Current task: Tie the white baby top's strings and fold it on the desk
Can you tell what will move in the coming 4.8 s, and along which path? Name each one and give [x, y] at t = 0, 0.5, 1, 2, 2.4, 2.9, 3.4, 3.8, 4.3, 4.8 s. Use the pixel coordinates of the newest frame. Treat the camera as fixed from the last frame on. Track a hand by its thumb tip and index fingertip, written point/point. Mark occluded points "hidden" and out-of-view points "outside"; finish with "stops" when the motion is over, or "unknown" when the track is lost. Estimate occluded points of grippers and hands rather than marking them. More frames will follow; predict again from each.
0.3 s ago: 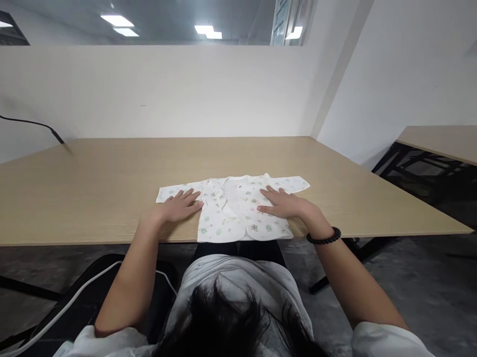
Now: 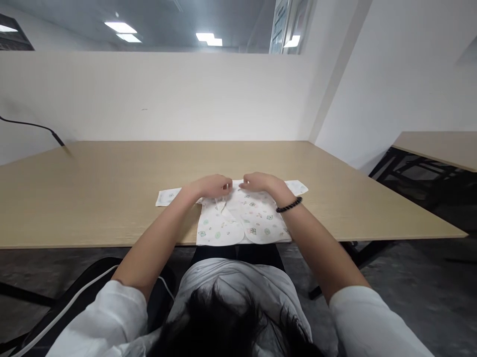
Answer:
left hand: [227, 195]/[228, 194] [223, 204]/[224, 203] [236, 188]/[232, 190] [235, 193]/[231, 190] [231, 195]/[231, 190] [231, 196]/[230, 189] [231, 194]/[229, 188] [232, 193]/[230, 190] [230, 193]/[231, 190] [234, 191]/[230, 190]
right hand: [242, 190]/[246, 191] [238, 196]/[236, 195] [242, 192]/[237, 191] [233, 189]/[236, 187] [235, 190]/[235, 191] [236, 189]/[235, 192] [235, 192]/[233, 193] [236, 192]/[234, 193] [234, 191]/[242, 188] [232, 188]/[236, 187]

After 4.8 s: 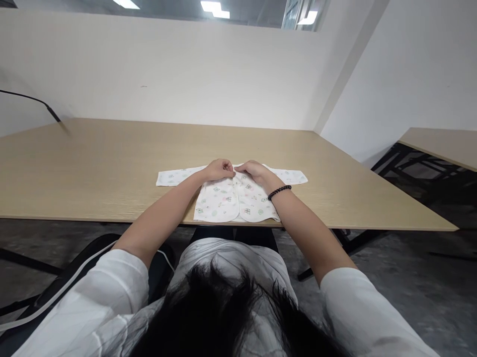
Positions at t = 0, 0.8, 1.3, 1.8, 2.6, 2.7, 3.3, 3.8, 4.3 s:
left hand: [235, 176]/[231, 174] [230, 174]/[229, 175] [229, 186]/[230, 184] [231, 187]/[232, 184] [233, 187]/[230, 183] [234, 187]/[231, 184] [236, 185]/[230, 185] [235, 184]/[231, 184] [233, 183]/[227, 182]
right hand: [233, 172]/[237, 172] [234, 182]/[241, 183] [235, 187]/[244, 185] [239, 188]/[246, 184] [238, 186]/[247, 180] [240, 184]/[248, 180] [238, 181]/[240, 181] stops

